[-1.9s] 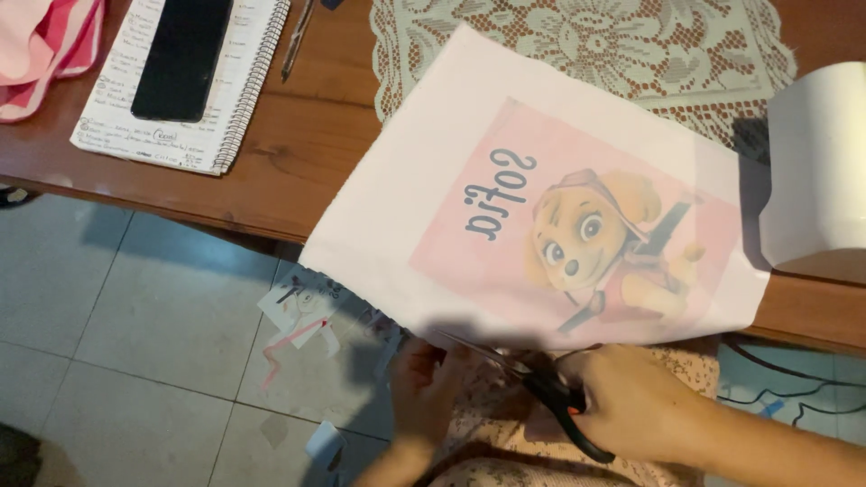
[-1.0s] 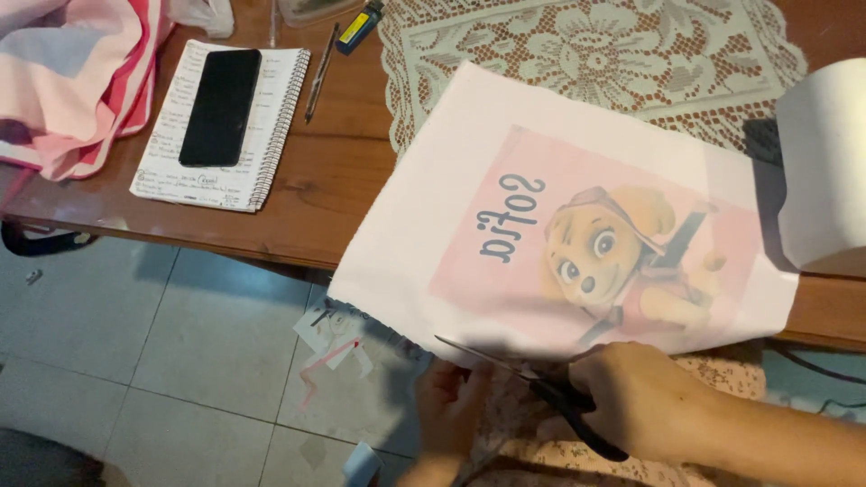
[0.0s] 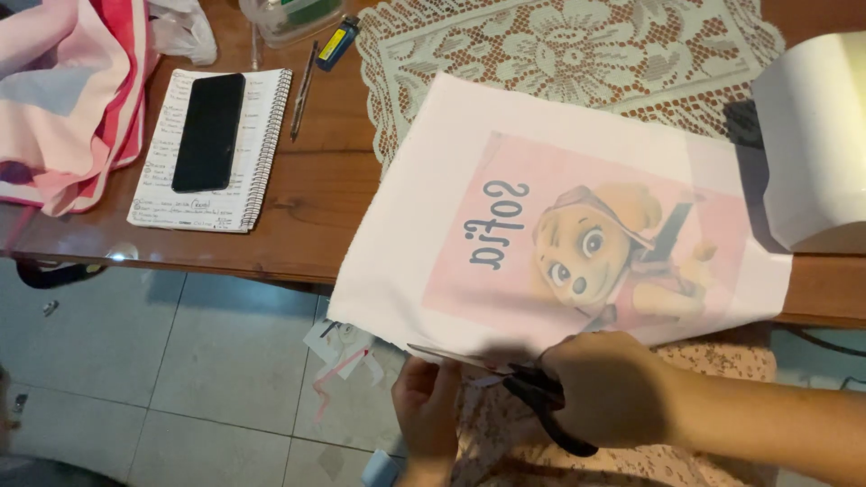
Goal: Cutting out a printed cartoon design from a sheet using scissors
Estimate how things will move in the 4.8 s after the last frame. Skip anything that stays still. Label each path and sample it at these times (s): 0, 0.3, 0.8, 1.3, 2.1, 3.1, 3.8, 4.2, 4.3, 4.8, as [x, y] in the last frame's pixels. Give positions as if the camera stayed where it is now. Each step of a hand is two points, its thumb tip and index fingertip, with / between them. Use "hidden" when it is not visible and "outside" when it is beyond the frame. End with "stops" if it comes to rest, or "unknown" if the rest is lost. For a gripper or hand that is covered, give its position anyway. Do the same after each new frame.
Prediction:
black-handled scissors: [509, 377] [517, 376] [506, 369] [497, 364] [474, 360] [450, 353] [447, 348] [439, 346] [436, 347] [431, 346]
left hand: [452, 358]/[450, 369] [458, 360]/[460, 362] [462, 359]/[466, 356] [432, 357]/[438, 370] [425, 351]/[435, 362] [434, 352]/[436, 360] [436, 354]/[435, 349] [435, 348]/[435, 345] [434, 347]/[434, 349] [431, 348]/[428, 342]
right hand: [535, 413]/[571, 397] [548, 412]/[576, 400] [517, 420]/[555, 390] [522, 402]/[553, 389] [518, 393]/[545, 388] [478, 395]/[503, 376] [502, 371]/[497, 370] [486, 369]/[493, 359] [479, 369]/[486, 357] [473, 363]/[486, 356]

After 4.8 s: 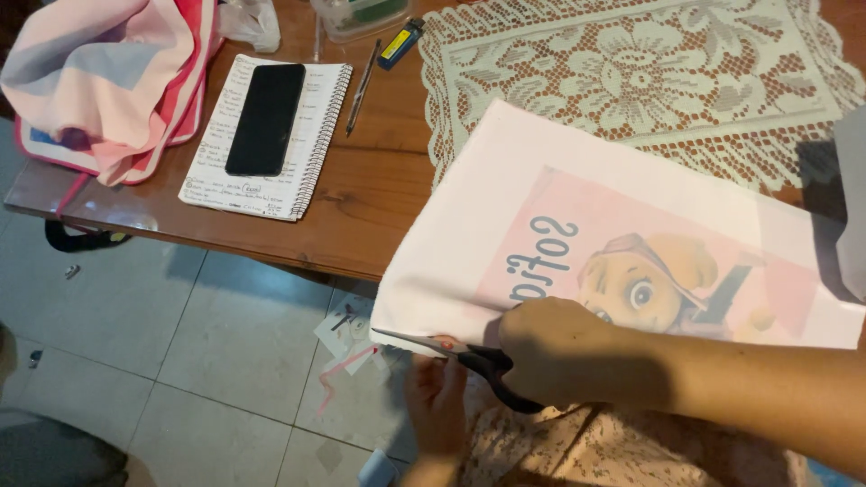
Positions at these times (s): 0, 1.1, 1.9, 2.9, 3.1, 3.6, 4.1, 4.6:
black-handled scissors: [463, 353] [441, 351] [443, 377] [558, 209] [530, 138] [525, 116] [732, 321] [828, 423]
fabric sheet with cartoon puppy print: [599, 264] [604, 273] [594, 266] [566, 243] [590, 237] [575, 198] [588, 176] [594, 180]
left hand: [458, 355]/[455, 348] [468, 390]/[466, 360] [425, 354]/[434, 350] [488, 263]/[477, 234] [514, 303]/[477, 254] [558, 345]/[538, 288] [516, 328]/[521, 343] [599, 367]/[600, 343]
right hand: [506, 374]/[517, 369] [473, 381]/[501, 366] [503, 377]/[512, 379] [588, 260]/[619, 239] [550, 185]/[585, 157] [546, 156]/[579, 125] [696, 390]/[713, 369] [776, 466]/[800, 460]

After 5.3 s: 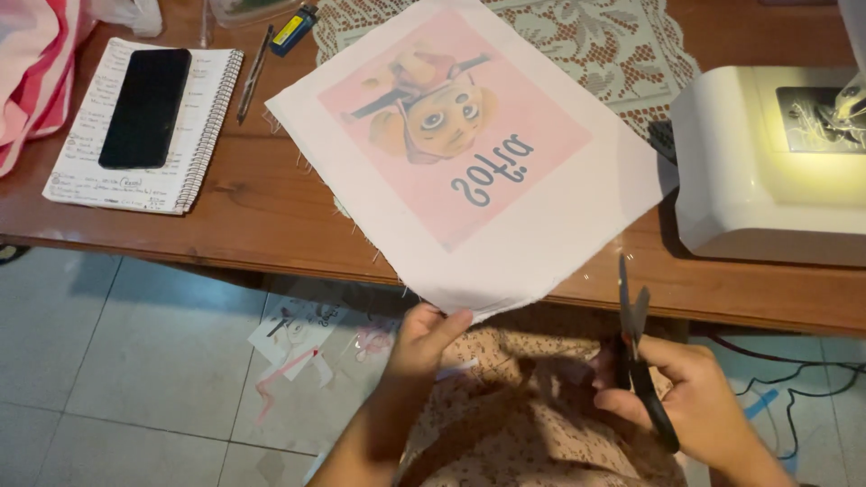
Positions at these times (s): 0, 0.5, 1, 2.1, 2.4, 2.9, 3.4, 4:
black-handled scissors: [635, 357] [554, 387] [518, 387] [522, 388] [526, 392] [518, 387] stops
fabric sheet with cartoon puppy print: [474, 149] [471, 155] [471, 158] [477, 167] [475, 172] [474, 177] [476, 185] [477, 191]
left hand: [470, 317]/[476, 300] [465, 330]/[471, 313] [466, 338]/[471, 334] [485, 353]/[475, 371] [484, 356]/[481, 366] [485, 368]/[476, 370] [468, 348]/[462, 362] [478, 362]/[486, 368]
right hand: [594, 395]/[632, 394] [565, 438]/[588, 432] [505, 433]/[538, 426] [509, 438]/[554, 433] [519, 435]/[564, 438] [510, 432]/[552, 435] [507, 440]/[543, 429] [503, 439]/[545, 419]

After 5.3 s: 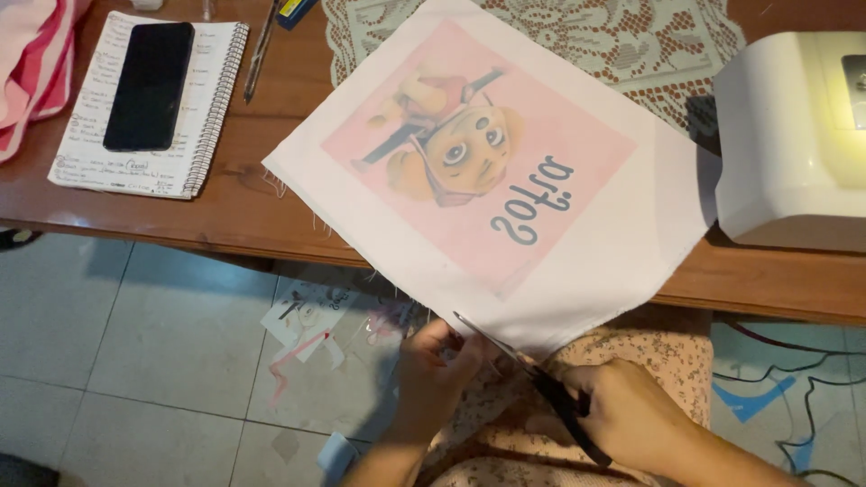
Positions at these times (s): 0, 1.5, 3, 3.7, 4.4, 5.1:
black-handled scissors: [533, 373] [520, 367] [513, 363] [507, 361] [503, 360] [498, 355]
fabric sheet with cartoon puppy print: [497, 181] [493, 187] [497, 191] [499, 195] [503, 200] [507, 205]
thin trimmed fabric strip: [495, 371] [465, 364] hidden hidden hidden hidden
left hand: [480, 343]/[480, 354] [457, 325]/[464, 336] [471, 345]/[478, 346] [463, 343]/[468, 328] [447, 331]/[448, 335] [455, 340]/[460, 334]
right hand: [529, 414]/[572, 419] [520, 415]/[560, 405] [519, 402]/[569, 405] [508, 412]/[557, 398] [503, 415]/[556, 404] [501, 413]/[553, 390]

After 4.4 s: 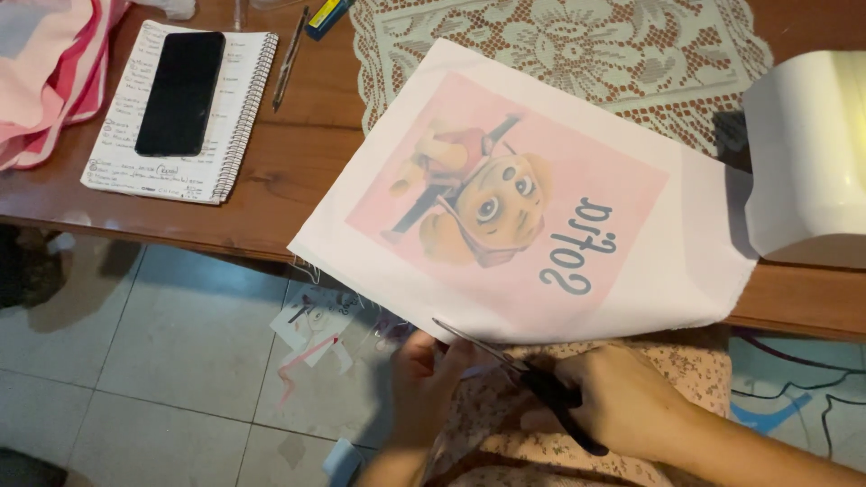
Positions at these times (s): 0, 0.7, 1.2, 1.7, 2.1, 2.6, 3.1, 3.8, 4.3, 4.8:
black-handled scissors: [522, 371] [517, 365] [507, 361] [499, 361] [504, 360] [494, 361] [496, 358] [490, 356] [468, 351] [451, 345]
fabric sheet with cartoon puppy print: [524, 210] [528, 214] [528, 217] [531, 220] [533, 219] [534, 223] stops
left hand: [466, 340]/[467, 344] [473, 349]/[478, 343] [480, 350]/[478, 358] [482, 354]/[481, 369] [484, 356]/[491, 354] [483, 366]/[481, 370] [429, 338]/[419, 360] [431, 338]/[435, 343] [431, 340]/[435, 333] [435, 339]/[433, 343]
right hand: [522, 426]/[576, 416] [520, 424]/[573, 402] [510, 428]/[551, 394] [504, 435]/[563, 395] [508, 425]/[564, 400] [501, 415]/[549, 388] [500, 416]/[556, 394] [500, 408]/[547, 387] [483, 392]/[519, 382] [487, 381]/[509, 373]

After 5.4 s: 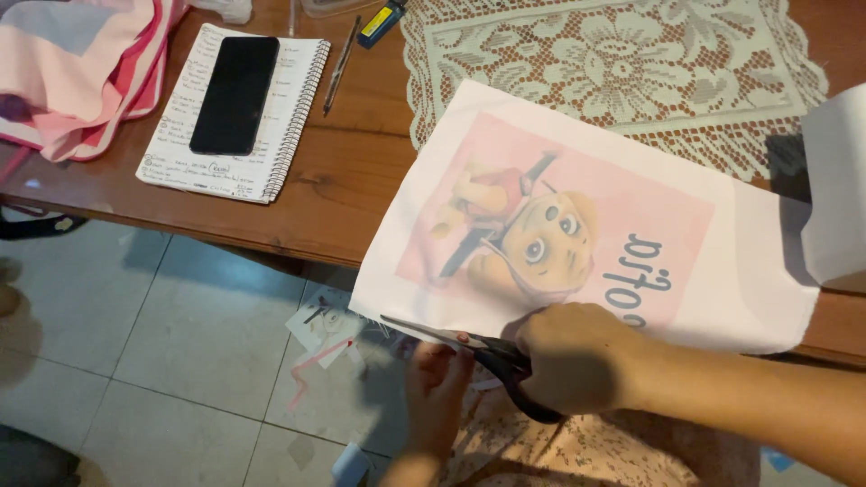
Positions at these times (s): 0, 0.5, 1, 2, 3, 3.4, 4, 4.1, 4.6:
black-handled scissors: [478, 348] [467, 343] [454, 337] [431, 329] [411, 322] [412, 326] [408, 334] [403, 333] [511, 202]
fabric sheet with cartoon puppy print: [571, 241] [570, 243] [570, 243] [565, 245] [560, 250] [557, 249] [554, 247] [549, 246] [568, 230]
left hand: [467, 346]/[470, 345] [467, 344]/[467, 343] [461, 353]/[456, 340] [457, 371]/[452, 347] [452, 369]/[455, 351] [447, 364]/[452, 352] [474, 358]/[477, 355] [480, 368]/[478, 369] [385, 345]/[378, 338]
right hand: [498, 403]/[528, 375] [497, 378]/[518, 368] [471, 388]/[506, 367] [471, 365]/[482, 352] [441, 364]/[464, 345] [447, 359]/[474, 340] [447, 355]/[474, 334] [449, 356]/[474, 336] [562, 232]/[565, 180]

